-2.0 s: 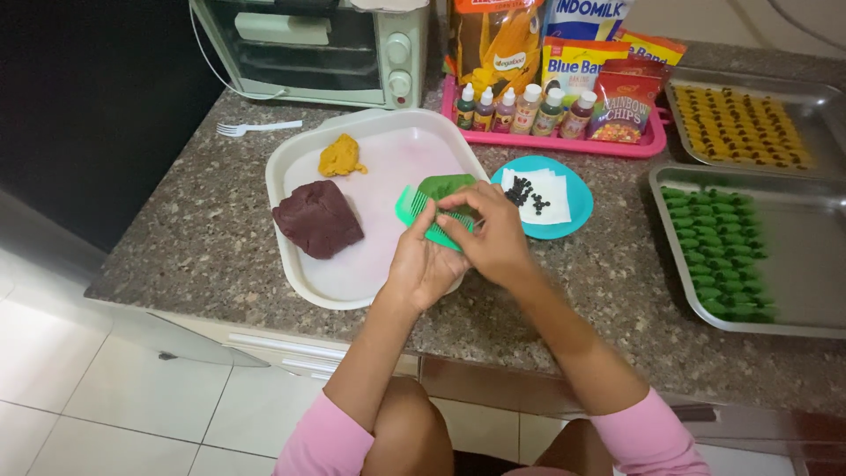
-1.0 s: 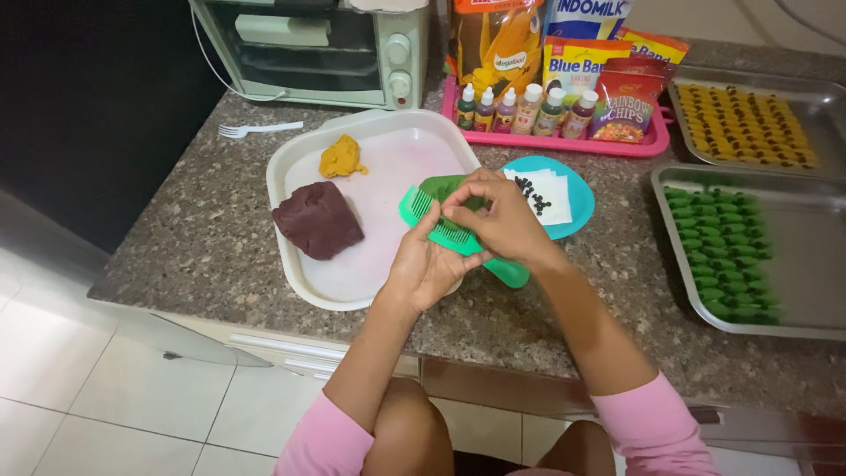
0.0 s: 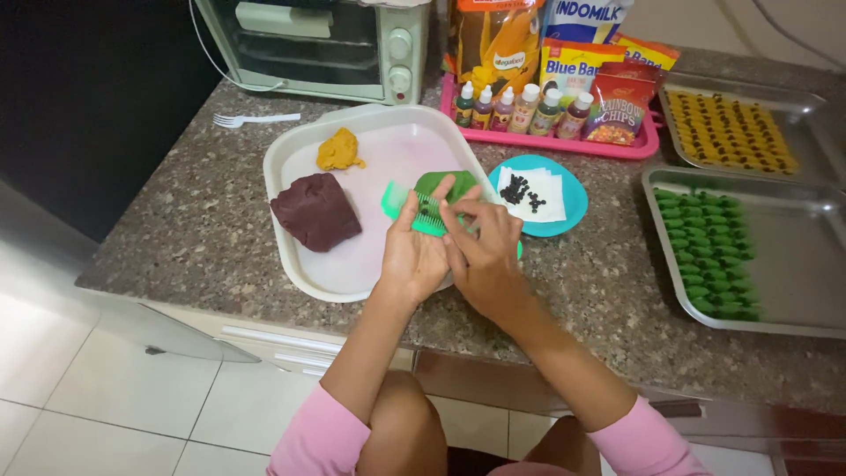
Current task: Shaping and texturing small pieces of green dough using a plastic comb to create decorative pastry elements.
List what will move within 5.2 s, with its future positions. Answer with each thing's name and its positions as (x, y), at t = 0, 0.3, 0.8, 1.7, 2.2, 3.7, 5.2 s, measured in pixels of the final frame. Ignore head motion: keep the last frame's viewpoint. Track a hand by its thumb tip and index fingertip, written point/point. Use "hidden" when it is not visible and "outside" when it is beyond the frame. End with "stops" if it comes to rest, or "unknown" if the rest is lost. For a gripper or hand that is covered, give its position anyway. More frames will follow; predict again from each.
green plastic comb: (438, 223) (436, 223) (444, 224) (464, 232) (471, 233) (451, 224) (417, 200)
small green dough piece: (430, 206) (429, 207) (437, 207) (629, 218) (750, 270) hidden hidden
left hand: (413, 191)/(451, 178) (410, 189)/(450, 175) (417, 190)/(458, 175) (438, 189)/(482, 187) (448, 190)/(489, 189) (416, 190)/(458, 177) (380, 185)/(399, 158)
right hand: (448, 232)/(440, 204) (449, 231)/(444, 205) (444, 223)/(449, 194) (629, 225)/(638, 213) (760, 267)/(759, 253) (639, 184)/(638, 180) (486, 216)/(483, 219)

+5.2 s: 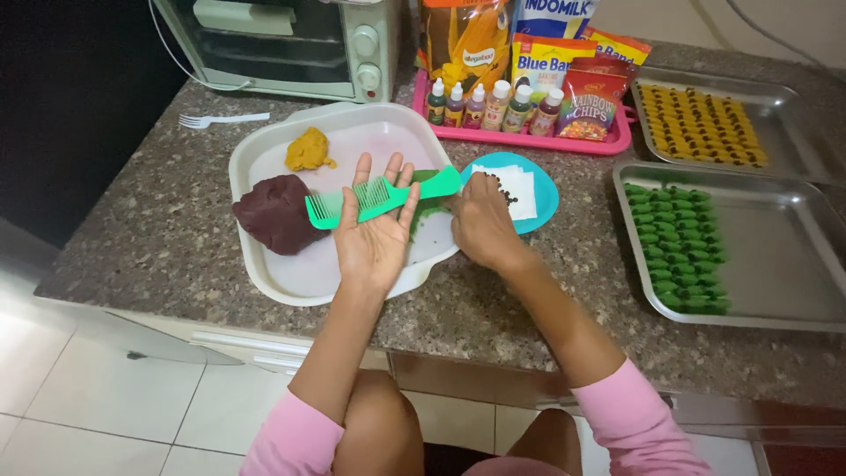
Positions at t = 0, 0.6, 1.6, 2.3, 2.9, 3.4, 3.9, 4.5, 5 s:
small green dough piece: hidden (446, 238) (456, 236) (371, 245) stops
right hand: (459, 214)/(456, 217) (450, 251)/(442, 240) (459, 241)/(464, 248) (391, 267)/(363, 259) (461, 242)/(441, 210) (460, 241)/(433, 228) (447, 244)/(427, 253) (416, 244)/(379, 236) (386, 243)/(383, 234)

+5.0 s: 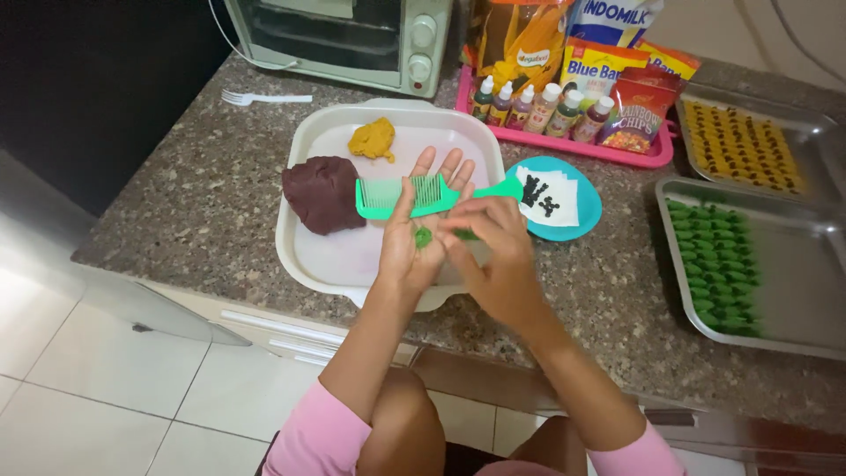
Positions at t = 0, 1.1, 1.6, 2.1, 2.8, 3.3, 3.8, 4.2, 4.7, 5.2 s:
green plastic comb: (438, 198) (455, 208) (426, 204) (434, 207) (450, 203) (424, 209) (439, 210) (455, 211) (444, 209) (436, 212)
small green dough piece: (422, 238) hidden hidden hidden hidden (426, 244) (425, 245) (425, 244) (424, 242) (424, 215)
left hand: (406, 176)/(432, 150) (411, 179)/(447, 164) (390, 180)/(442, 157) (403, 180)/(442, 166) (384, 182)/(419, 148) (380, 186)/(432, 175) (383, 195)/(429, 179) (395, 180)/(442, 156) (387, 181)/(445, 165) (392, 184)/(445, 173)
right hand: (444, 238)/(441, 229) (367, 220)/(414, 163) (407, 205)/(408, 147) (405, 185)/(409, 126) (374, 243)/(374, 166) (429, 217)/(428, 190) (457, 175)/(443, 154) (436, 164)/(435, 138) (423, 249)/(421, 233) (431, 193)/(428, 180)

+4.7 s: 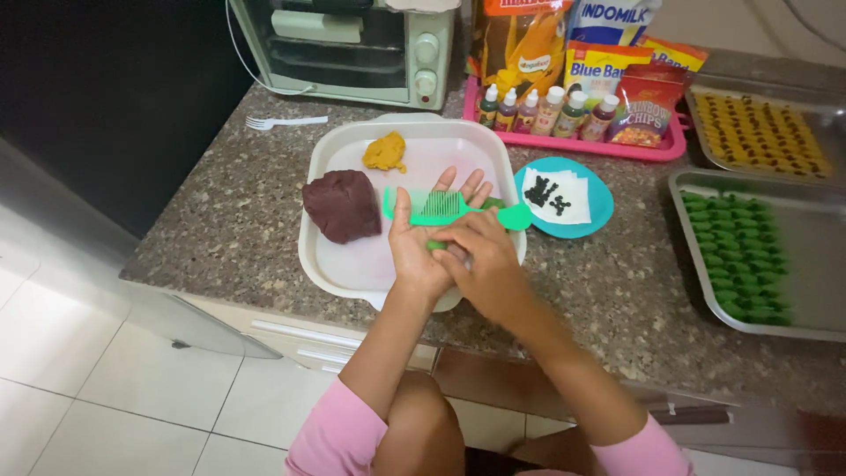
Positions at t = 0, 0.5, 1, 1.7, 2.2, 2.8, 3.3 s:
green plastic comb: (453, 212) (447, 215) (439, 219) (450, 208) (451, 220) (450, 218) (437, 222)
small green dough piece: (436, 243) (436, 218) (445, 211) (458, 201) (456, 215) (453, 214) hidden
left hand: (398, 188)/(452, 169) (404, 191)/(453, 177) (409, 178)/(467, 167) (420, 189)/(454, 181) (417, 191)/(441, 203) (418, 189)/(436, 204) (422, 186)/(465, 180)
right hand: (434, 249)/(432, 235) (439, 196)/(436, 184) (422, 140)/(438, 130) (434, 208)/(439, 187) (436, 222)/(439, 215) (438, 230)/(439, 217) (434, 172)/(432, 159)

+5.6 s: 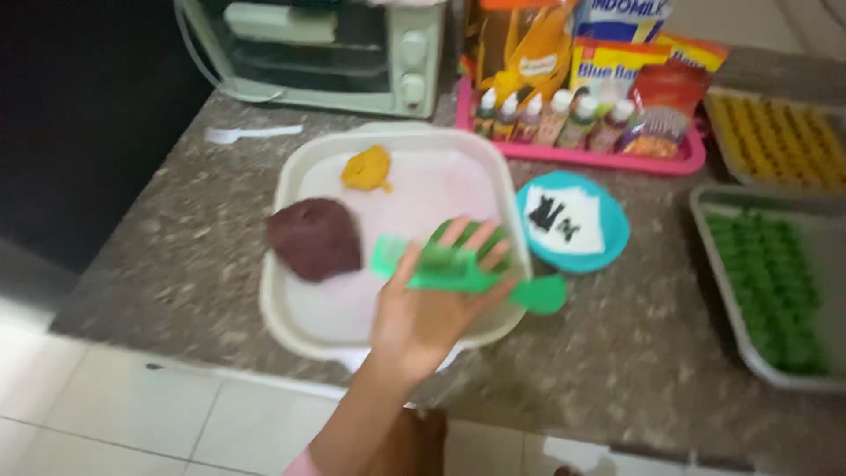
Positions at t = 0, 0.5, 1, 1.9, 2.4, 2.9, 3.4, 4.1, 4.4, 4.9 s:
green plastic comb: (465, 275) (415, 302) (476, 217) (465, 217) (460, 216) (471, 219) (467, 217) (485, 217) stops
small green dough piece: (456, 266) (409, 291) (469, 208) stops
left hand: (412, 235)/(463, 213) (368, 269)/(412, 245) (434, 184)/(475, 170) (439, 179)/(465, 183) (442, 183)/(482, 181) (441, 184)/(480, 181) (438, 188)/(475, 177) (446, 185)/(485, 173) stops

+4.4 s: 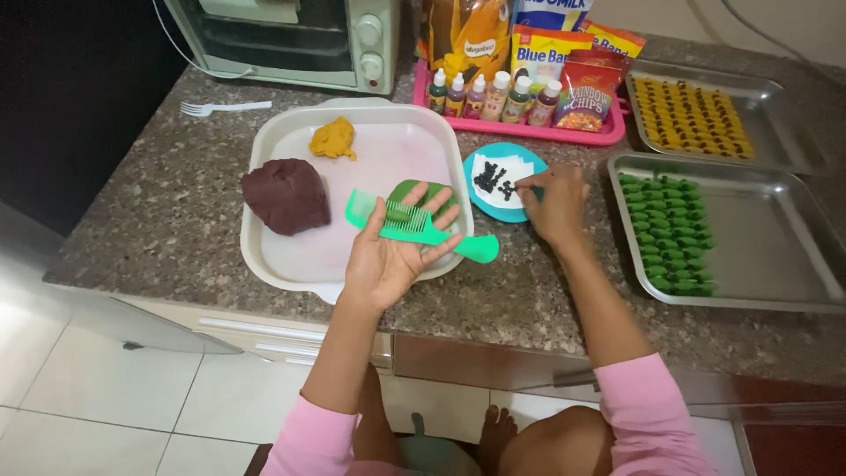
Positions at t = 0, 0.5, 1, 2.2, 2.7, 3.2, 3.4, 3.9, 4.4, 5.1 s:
left hand: (380, 196)/(425, 184) (380, 195)/(425, 183) (383, 193)/(432, 205) (389, 197)/(432, 186) (391, 197)/(433, 186) (392, 198)/(433, 187) (393, 200)/(432, 193) (394, 198)/(429, 196) (389, 201)/(422, 203) (385, 196)/(429, 185)
right hand: (523, 193)/(521, 189) (481, 188)/(483, 183) (399, 226)/(402, 220) (518, 184)/(514, 180) (515, 191)/(511, 186) (442, 199)/(441, 189) (410, 218)/(411, 210) (407, 218)/(408, 211) (395, 221)/(401, 212) (412, 226)/(413, 213)

